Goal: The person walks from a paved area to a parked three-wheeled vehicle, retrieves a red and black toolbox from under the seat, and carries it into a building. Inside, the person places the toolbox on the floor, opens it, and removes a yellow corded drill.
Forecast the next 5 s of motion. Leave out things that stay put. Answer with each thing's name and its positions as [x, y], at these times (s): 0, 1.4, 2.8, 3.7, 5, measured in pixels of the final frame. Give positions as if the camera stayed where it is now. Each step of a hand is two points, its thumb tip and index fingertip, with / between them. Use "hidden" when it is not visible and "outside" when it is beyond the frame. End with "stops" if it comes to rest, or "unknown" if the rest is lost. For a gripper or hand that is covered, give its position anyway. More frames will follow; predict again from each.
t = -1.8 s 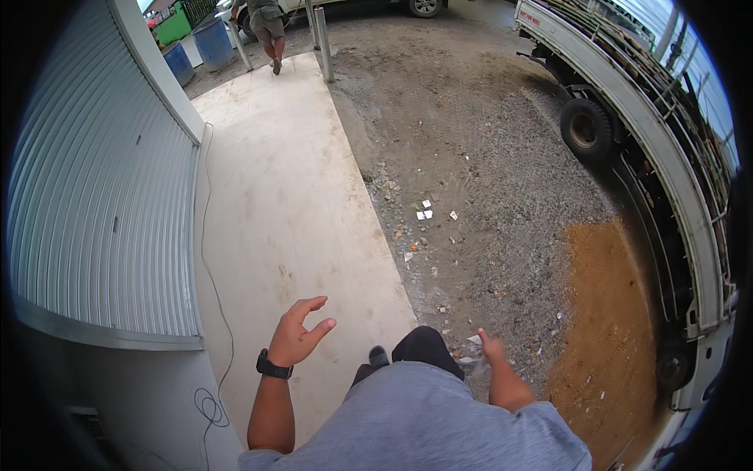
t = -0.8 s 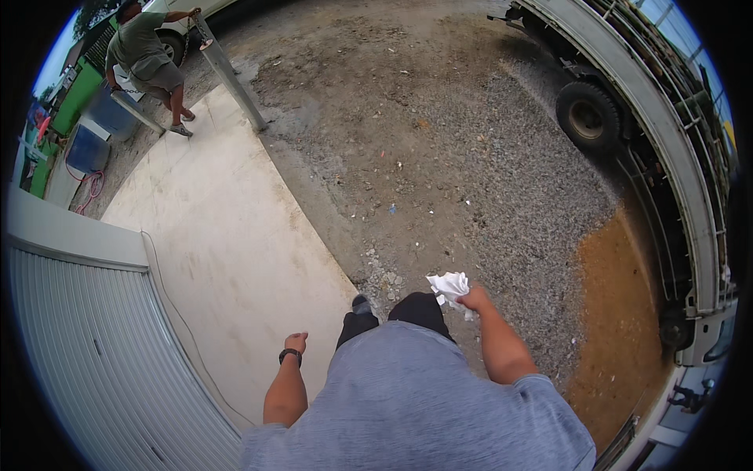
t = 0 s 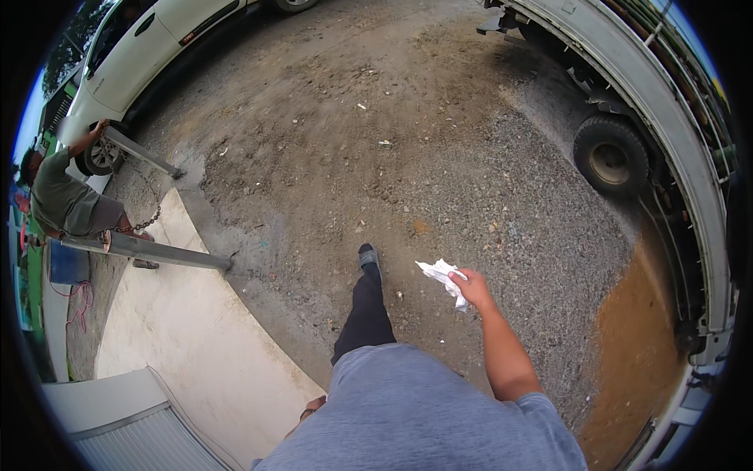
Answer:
white rag: [445, 278] [429, 35] outside outside outside
left hand: [334, 396]/[329, 393] [344, 33]/[340, 39] outside outside outside
right hand: [453, 279]/[460, 275] [432, 29]/[439, 36] outside outside outside

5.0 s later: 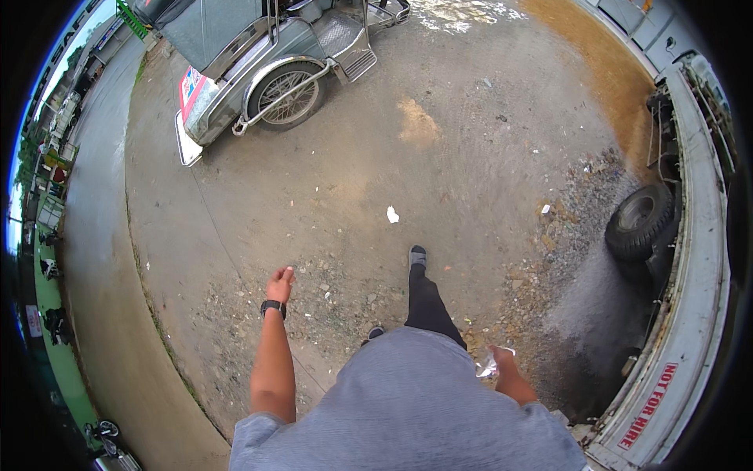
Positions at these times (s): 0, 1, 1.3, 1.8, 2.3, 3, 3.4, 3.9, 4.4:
white rag: [492, 364] [395, 42] [377, 9] [350, 12] [324, 13] [263, 33] [208, 49] [204, 48] [243, 18]
black seat cushion with wooden backing: hidden hidden hidden hidden hidden hidden [231, 53] [217, 52] [237, 36]
left hand: [290, 271]/[290, 271] [340, 61]/[337, 69] [374, 5]/[378, 15] [345, 9]/[348, 15] [316, 14]/[320, 16] [253, 29]/[252, 33] [202, 41]/[193, 48] [205, 44]/[191, 53] [242, 19]/[234, 24]
right hand: [490, 344]/[492, 350] [404, 28]/[400, 38] outside/[372, 8] outside outside outside outside outside outside

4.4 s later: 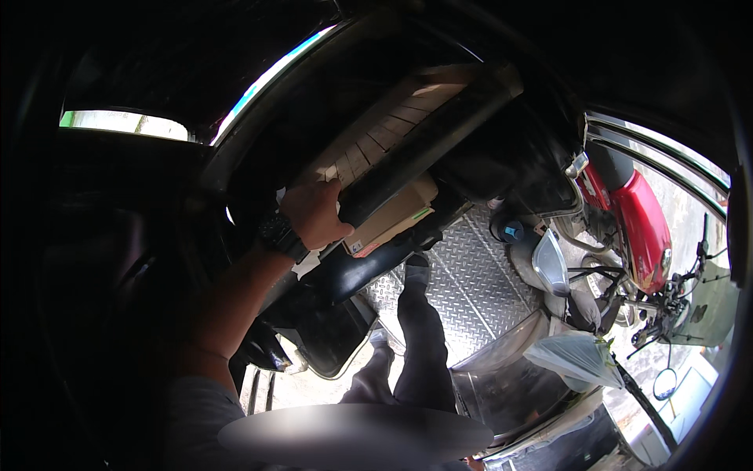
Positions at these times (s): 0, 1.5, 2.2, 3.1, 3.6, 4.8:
white rag: [306, 261] [275, 104] [266, 97] [272, 102] [276, 104] [256, 102]
black seat cushion with wooden backing: [406, 139] [367, 163] [406, 159] [403, 231] [327, 250] [552, 251]
left hand: [344, 228]/[333, 193] [252, 97]/[241, 91] [256, 89]/[241, 91] [257, 86]/[241, 89] [261, 87]/[247, 88] [246, 91]/[229, 92]
right hand: [465, 438]/[461, 441] [380, 196]/[372, 187] [392, 286]/[396, 275] [413, 458]/[419, 461] [423, 451]/[434, 447] [567, 362]/[565, 356]

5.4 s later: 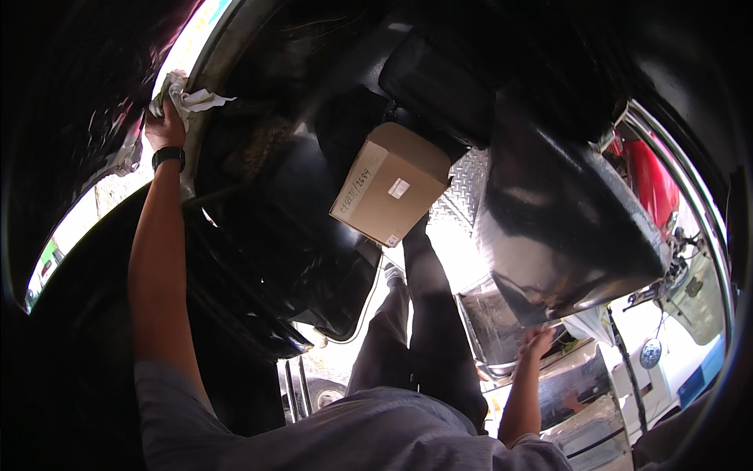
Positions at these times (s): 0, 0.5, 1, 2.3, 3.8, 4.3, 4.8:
white rag: [191, 97] [212, 99] [229, 96] [188, 108] [185, 113] [178, 113] [177, 119]
gray corded power tool: hidden hidden [313, 64] [292, 160] hidden [293, 145] [293, 145]
red plastic tool case: hidden hidden hidden hidden [308, 106] [279, 233] [280, 215]
left hand: [167, 93]/[156, 101] [183, 106]/[175, 90] [194, 99]/[180, 82] [162, 102]/[160, 94] [161, 106]/[163, 103] [154, 109]/[149, 104] [147, 109]/[154, 107]
right hand: [552, 326]/[543, 323] [320, 18]/outside [301, 58]/[311, 38] [282, 203]/[287, 207] [310, 118]/[316, 126] [307, 249]/[305, 239] [318, 223]/[327, 216]

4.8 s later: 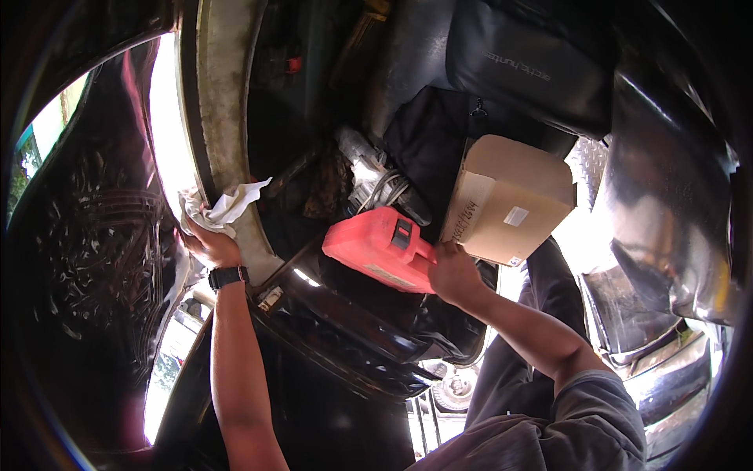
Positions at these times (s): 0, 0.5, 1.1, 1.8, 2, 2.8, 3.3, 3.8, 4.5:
white rag: [224, 206] [237, 217] [234, 219] [236, 188] [235, 174] [455, 306] [548, 370] [522, 383] [514, 403]
black toolbox with red latches: [294, 71] [302, 65] [300, 93] [384, 190] [494, 287] [600, 350] [574, 369] [548, 380] [533, 386]
left hand: [183, 217]/[193, 205] [195, 227]/[196, 214] [200, 225]/[191, 217] [196, 199]/[201, 187] [199, 187]/[193, 186] [444, 325]/[429, 313] [549, 372]/[557, 361] [528, 381]/[527, 376] [525, 405]/[525, 399]
right hand: [427, 265]/[436, 251] [301, 36]/[302, 41] [301, 42]/[298, 46] [475, 206]/[465, 225] [609, 351]/[577, 347] [592, 352]/[620, 327] [562, 357]/[582, 335] [543, 372]/[554, 357] [509, 368]/[502, 359]

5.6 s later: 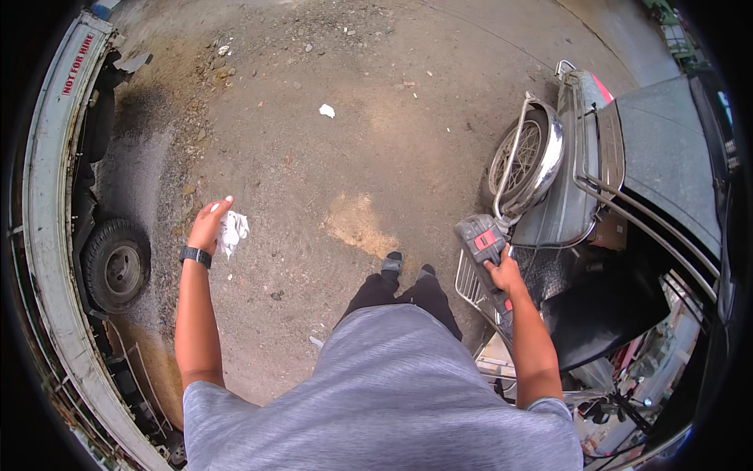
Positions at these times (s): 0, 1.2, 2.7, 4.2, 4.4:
white rag: [232, 230] [251, 84] [151, 0] [132, 4] [119, 22]
black toolbox with red latches: [488, 259] outside outside outside [123, 6]
left hand: [232, 198]/[235, 203] [245, 81]/[247, 85] outside/[149, 3] [129, 9]/[132, 7] [117, 26]/[120, 26]
right hand: [487, 264]/[511, 245] outside outside outside [122, 5]/[125, 2]

